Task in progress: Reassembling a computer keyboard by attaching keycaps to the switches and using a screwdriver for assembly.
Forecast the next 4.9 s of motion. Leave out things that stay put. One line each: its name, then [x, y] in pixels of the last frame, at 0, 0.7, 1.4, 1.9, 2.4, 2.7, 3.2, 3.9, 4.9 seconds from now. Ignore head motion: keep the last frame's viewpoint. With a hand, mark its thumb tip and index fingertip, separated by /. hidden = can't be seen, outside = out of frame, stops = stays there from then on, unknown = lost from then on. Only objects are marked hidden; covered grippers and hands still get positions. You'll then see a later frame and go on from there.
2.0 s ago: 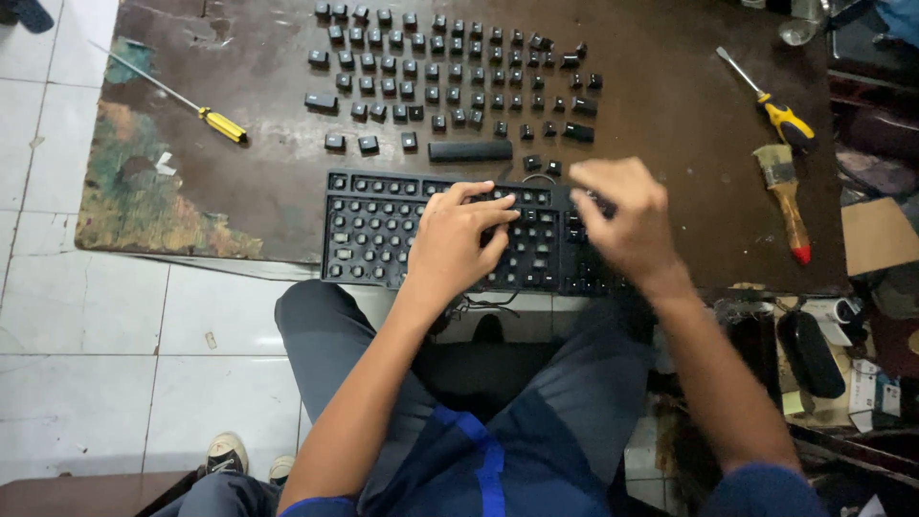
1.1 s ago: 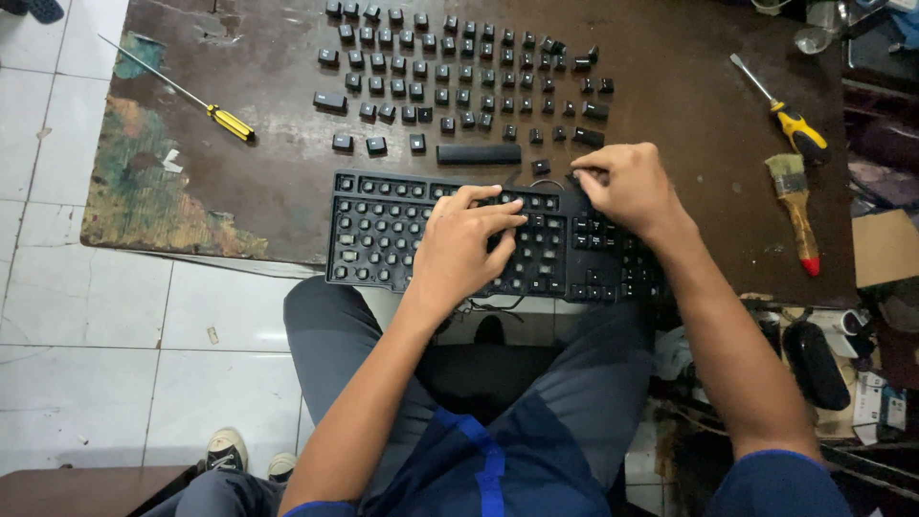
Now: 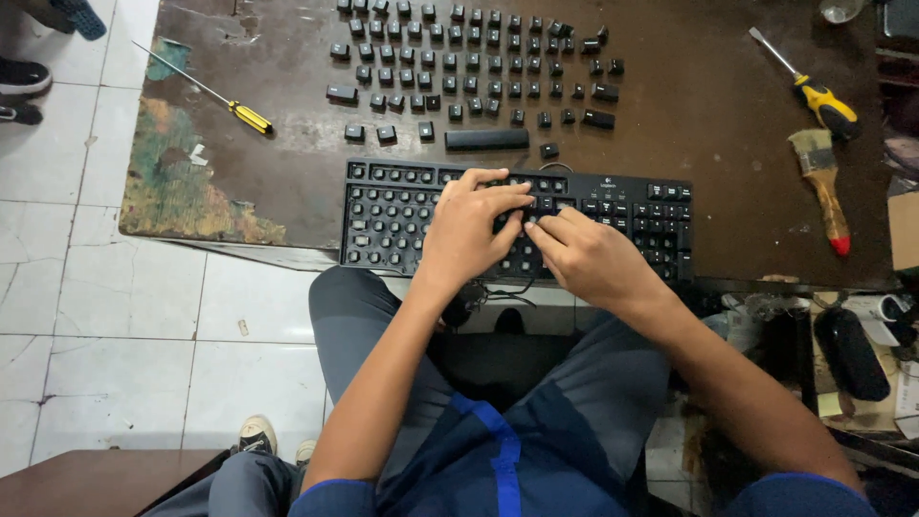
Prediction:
black keyboard: [517, 225] [517, 225] [517, 225] [517, 225] [517, 225] [517, 225] [517, 225] [517, 225] [541, 225]
small black keycap: [530, 224] [532, 265] [528, 263] hidden hidden hidden hidden hidden hidden
small black keycap: [549, 149] [549, 149] [549, 149] [549, 149] [546, 151] [550, 150] [508, 256] [508, 263] [537, 266]
left hand: [518, 217]/[530, 206] [517, 216]/[529, 205] [518, 215]/[530, 204] [519, 217]/[530, 203] [514, 216]/[528, 203] [515, 212]/[532, 197] [507, 193]/[516, 171] [507, 198]/[518, 184] [477, 216]/[480, 201]
right hand: [537, 246]/[531, 232] [529, 278]/[525, 270] [524, 276]/[521, 268] [527, 270]/[526, 263] [557, 158]/[544, 150] [556, 156]/[545, 148] [511, 271]/[502, 262] [508, 274]/[501, 270] [550, 282]/[568, 249]

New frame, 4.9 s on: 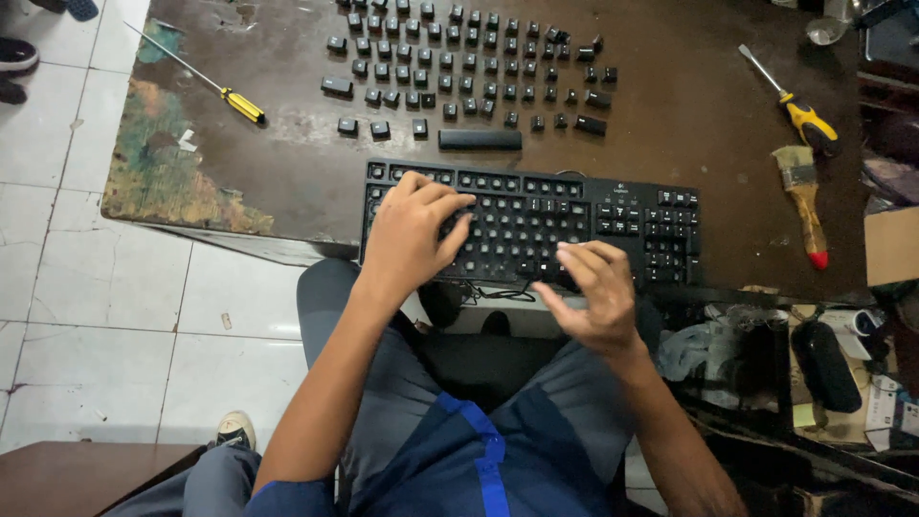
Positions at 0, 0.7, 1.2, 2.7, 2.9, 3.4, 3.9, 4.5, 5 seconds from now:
long black space bar: [480, 139] [485, 140] [481, 256] [467, 266] [468, 266] [468, 263] [472, 257] [475, 268] [477, 270]
left hand: [467, 217]/[471, 202] [475, 156]/[483, 136] [470, 272]/[478, 257] [463, 283]/[468, 272] [459, 280]/[467, 272] [463, 274]/[468, 274] [470, 269]/[481, 256] [472, 283]/[479, 263] [467, 282]/[482, 261]
right hand: [537, 285]/[555, 253] [621, 234]/[633, 218] [626, 231]/[631, 226] stops

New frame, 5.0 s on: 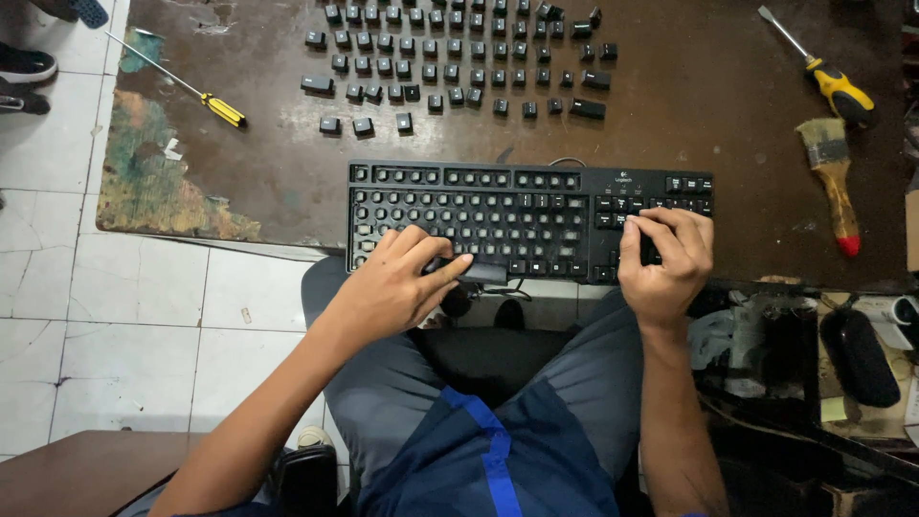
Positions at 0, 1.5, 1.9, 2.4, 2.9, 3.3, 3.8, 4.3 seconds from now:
left hand: [454, 282]/[470, 260] [441, 278]/[455, 267] [441, 275]/[455, 265] [445, 282]/[448, 258] [433, 282]/[439, 269] [436, 276]/[442, 269] [435, 276]/[436, 264] [443, 276]/[444, 260]
right hand: [630, 220]/[630, 220] [563, 274]/[577, 248] [561, 280]/[576, 248] [475, 272]/[472, 255] [477, 271]/[480, 255] [478, 278]/[478, 258] [476, 274]/[475, 257] [522, 277]/[510, 245]

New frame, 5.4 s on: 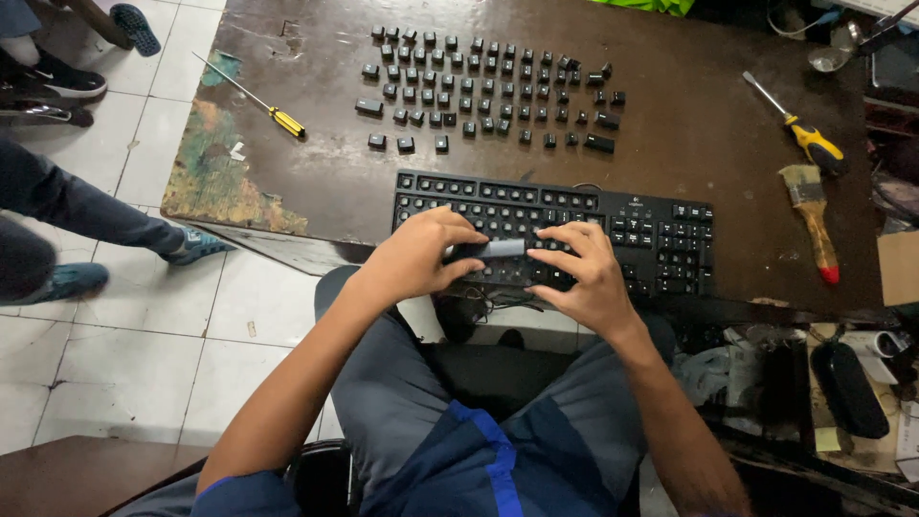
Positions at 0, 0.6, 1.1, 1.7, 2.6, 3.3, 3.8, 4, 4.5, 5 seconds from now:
long black space bar: [485, 250] [491, 238] [484, 263] stops
left hand: [478, 265]/[483, 242] [490, 250]/[502, 227] [478, 281]/[483, 257] [477, 284]/[480, 260] [477, 277]/[479, 255] [478, 278]/[483, 256] [478, 278]/[479, 259] [478, 277]/[478, 259] [473, 278]/[474, 270] [475, 276]/[477, 260]
right hand: [534, 286]/[531, 255] [535, 285]/[532, 256] [535, 284]/[532, 255] [536, 285]/[530, 255] [516, 286]/[506, 271] [510, 283]/[507, 272] [513, 277]/[511, 273] [515, 277]/[512, 273] [510, 282]/[508, 273] [510, 287]/[511, 266]

